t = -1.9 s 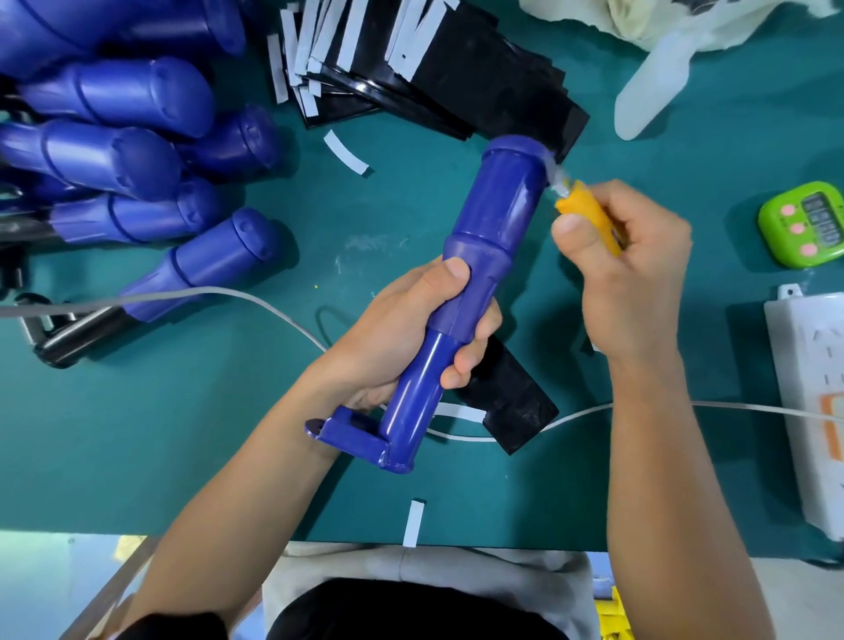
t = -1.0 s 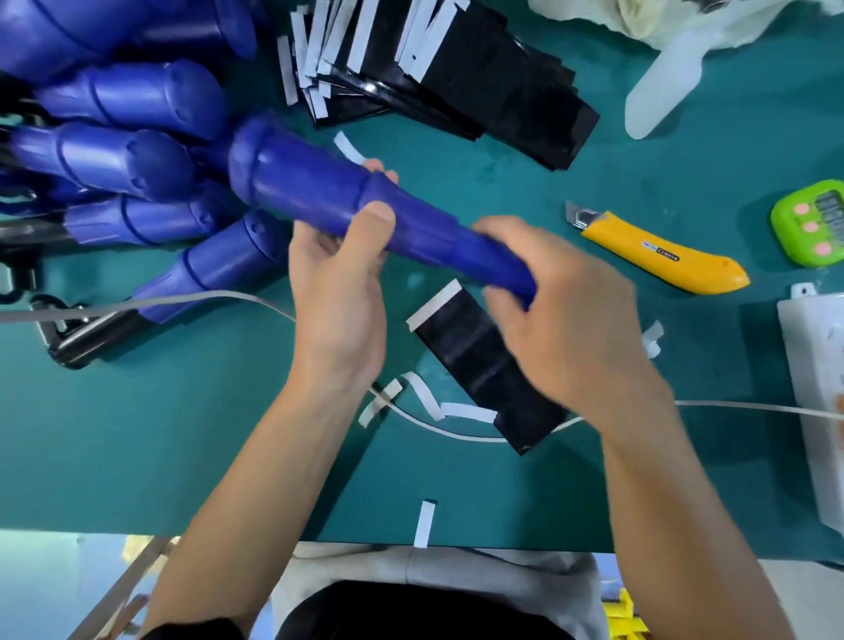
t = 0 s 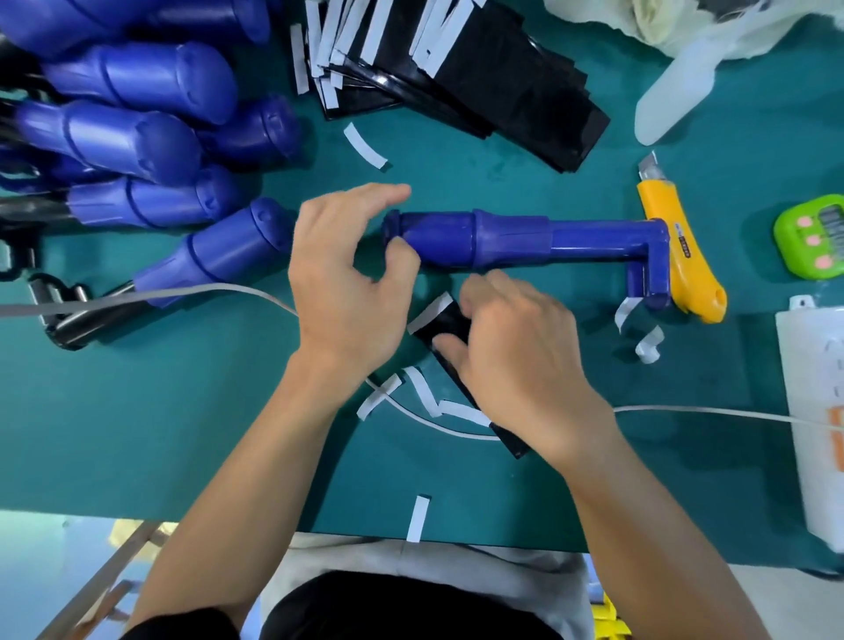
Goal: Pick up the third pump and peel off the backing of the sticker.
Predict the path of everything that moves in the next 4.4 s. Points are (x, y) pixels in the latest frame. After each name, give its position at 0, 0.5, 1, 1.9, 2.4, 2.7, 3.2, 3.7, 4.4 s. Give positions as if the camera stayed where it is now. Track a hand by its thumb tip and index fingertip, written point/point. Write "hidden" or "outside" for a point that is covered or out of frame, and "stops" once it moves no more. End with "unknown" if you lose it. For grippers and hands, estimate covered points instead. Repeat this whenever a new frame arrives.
black ProTaper sticker: (455, 350) (492, 337) (473, 317) (469, 334) (474, 346) (470, 349) stops
white backing paper strip: (430, 313) (478, 266) hidden hidden hidden hidden hidden hidden hidden
left hand: (385, 239)/(400, 194) (454, 271)/(461, 261) (457, 265)/(449, 278) (451, 257)/(453, 272) (458, 266)/(457, 264) (454, 276)/(461, 271) (446, 276)/(451, 269) (429, 276)/(441, 281) (431, 280)/(442, 279)
right hand: (436, 334)/(470, 315) (482, 283)/(486, 296) (478, 271)/(482, 307) (484, 275)/(479, 304) (472, 275)/(465, 290) (478, 275)/(481, 307) (471, 287)/(463, 301) stops

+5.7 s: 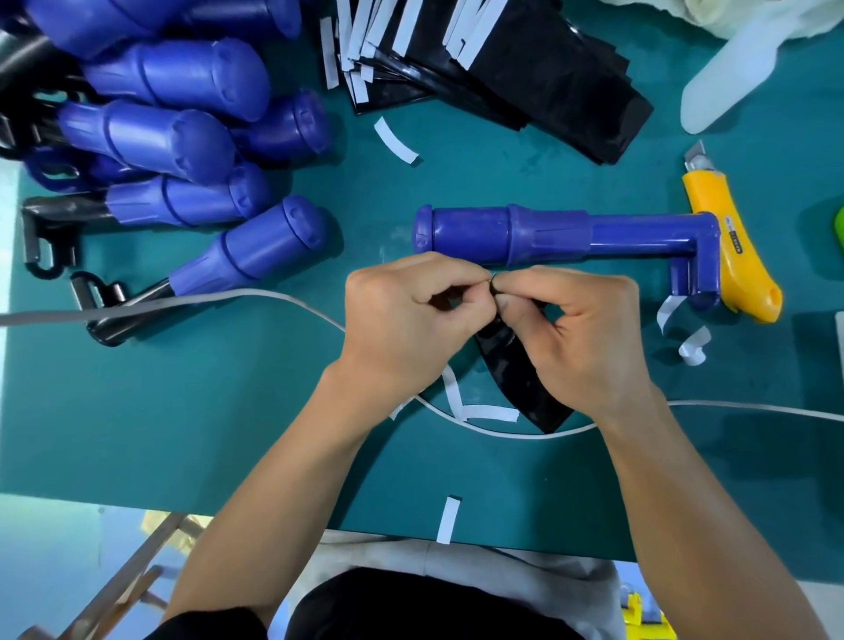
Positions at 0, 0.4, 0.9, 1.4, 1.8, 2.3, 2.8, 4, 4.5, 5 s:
black ProTaper sticker: (512, 362) (514, 361) (512, 362) (515, 352) (509, 348) (509, 342) (516, 353) (507, 348) (515, 345) (519, 345)
left hand: (466, 282)/(479, 283) (488, 281)/(493, 265) (469, 281)/(490, 271) (486, 268)/(494, 261) (489, 266)/(486, 256) (482, 268)/(484, 251) (477, 272)/(481, 262) (485, 267)/(491, 257) (495, 277)/(490, 278) (497, 272)/(495, 278)
right hand: (504, 289)/(488, 287) (508, 285)/(493, 297) (507, 290)/(492, 294) (520, 277)/(502, 283) (525, 268)/(504, 272) (530, 266)/(513, 261) (524, 279)/(499, 283) (522, 275)/(500, 270) (540, 269)/(509, 273) (540, 275)/(509, 273)

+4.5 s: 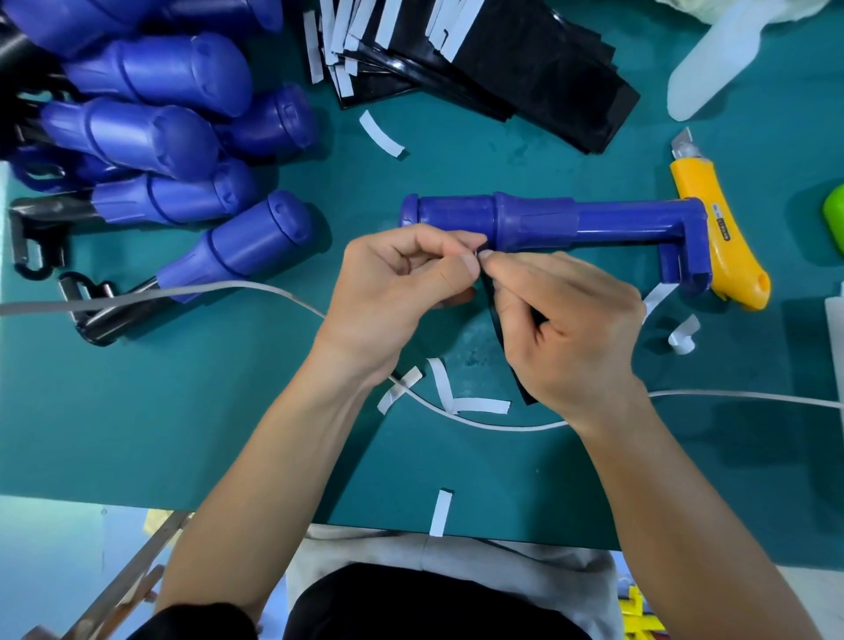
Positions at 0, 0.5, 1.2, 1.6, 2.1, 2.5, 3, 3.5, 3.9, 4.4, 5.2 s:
black ProTaper sticker: (501, 337) (506, 337) (510, 335) (510, 334) (510, 336) (512, 332) (550, 287) (496, 294) (487, 301) (485, 302) (512, 370)
white backing paper strip: hidden hidden hidden hidden (472, 264) (467, 270) (401, 210) (414, 154) stops
left hand: (480, 270)/(474, 270) (481, 264)/(479, 270) (482, 281)/(480, 268) (486, 289)/(474, 273) (475, 282)/(478, 277) (458, 286)/(466, 280) (375, 234)/(382, 220) (408, 225)/(411, 193) (483, 267)/(487, 239) (483, 266)/(484, 242) (490, 347)/(442, 385)
right hand: (526, 261)/(495, 265) (527, 267)/(495, 265) (520, 263)/(492, 265) (514, 265)/(487, 266) (517, 268)/(488, 271) (514, 268)/(487, 267) (564, 243)/(547, 222) (525, 252)/(513, 239) (537, 232)/(519, 246) (551, 223)/(524, 253) (539, 348)/(543, 379)

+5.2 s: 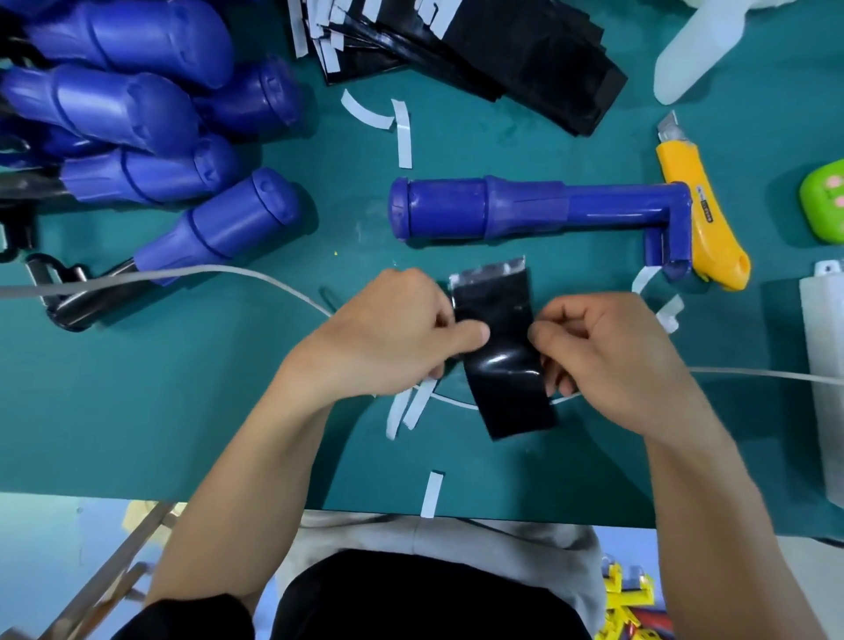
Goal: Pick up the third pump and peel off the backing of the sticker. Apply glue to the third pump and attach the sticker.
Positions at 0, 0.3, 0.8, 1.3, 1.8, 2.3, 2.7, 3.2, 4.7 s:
blue plastic pump: (546, 206) (546, 206) (546, 206) (543, 201) (543, 202) (540, 200) (532, 205) (527, 201) (534, 202)
translucent white glue bottle: (699, 50) (699, 50) (693, 32) (621, 123) (633, 124) (622, 123) (568, 64) (574, 112) (559, 129)
left hand: (480, 327)/(433, 366) (462, 289)/(416, 323) (427, 250)/(407, 167) (429, 247)/(420, 183) (446, 240)/(429, 183) (445, 238)/(428, 186) stops
right hand: (529, 328)/(533, 358) (637, 250)/(623, 262) (667, 60)/(689, 40) (597, 159)/(601, 110) (611, 156)/(614, 123) (606, 150)/(613, 138) (543, 92)/(529, 97) (518, 125)/(522, 104) (497, 144)/(507, 134)

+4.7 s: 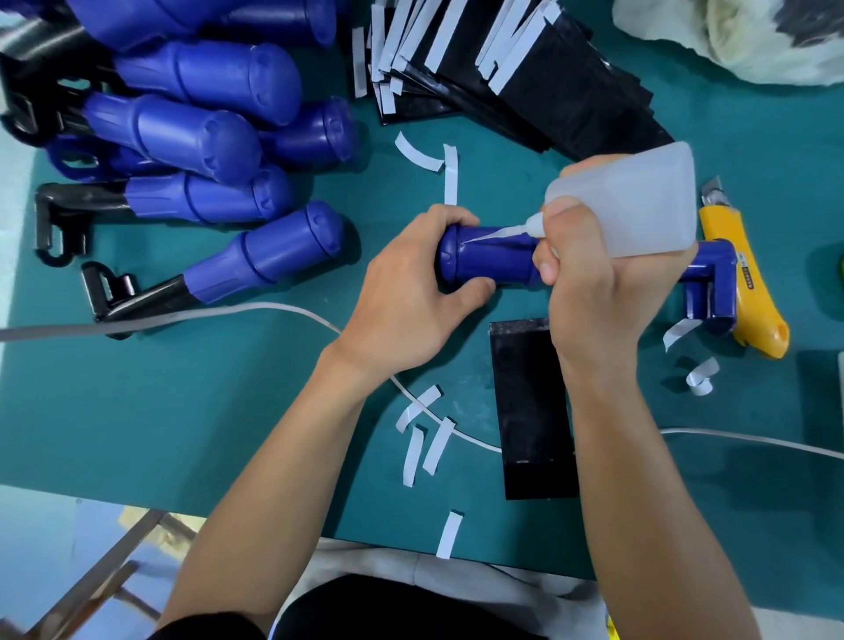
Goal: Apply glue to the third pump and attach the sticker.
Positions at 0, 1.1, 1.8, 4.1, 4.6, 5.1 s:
translucent white glue bottle: (621, 202) (648, 204) (678, 202) hidden hidden (778, 136)
right hand: (552, 204)/(567, 199) (581, 203)/(598, 193) (611, 201)/(628, 191) unknown

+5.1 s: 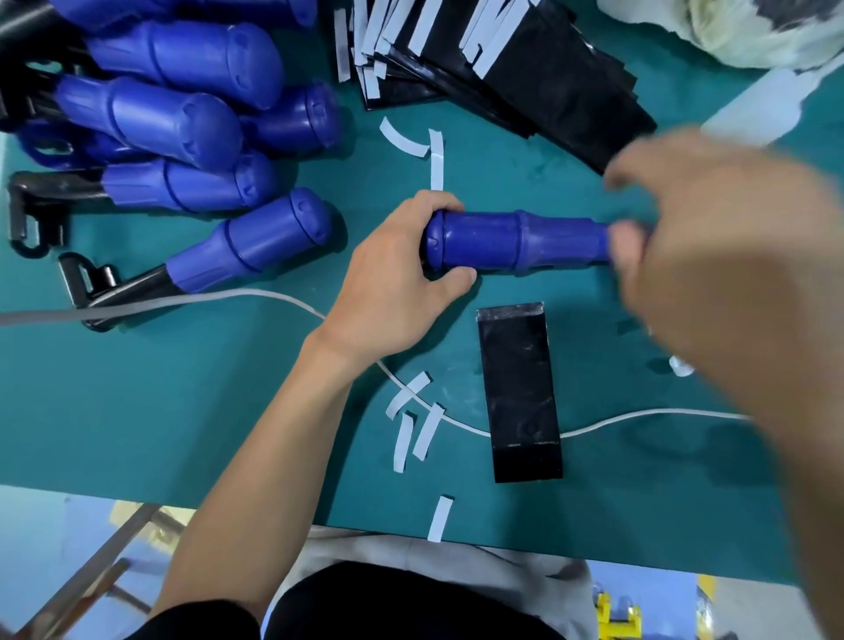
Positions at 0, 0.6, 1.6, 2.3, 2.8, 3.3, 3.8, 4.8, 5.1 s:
black ProTaper sticker: (520, 392) (528, 346) (480, 316) stops
left hand: (468, 273)/(460, 217) (467, 260)/(443, 186) (443, 274)/(438, 291) (448, 274)/(440, 294) (455, 226)/(433, 187) (457, 217)/(461, 205) (451, 223)/(460, 211) (455, 209)/(463, 225) (443, 206)/(461, 199)
right hand: (639, 250)/(655, 229) (553, 330)/(558, 346) (517, 277)/(506, 302) (514, 278)/(507, 304) (522, 271)/(517, 303) (522, 198)/(523, 202) (536, 203)/(515, 216) (523, 208)/(510, 200) (528, 204)/(511, 204)

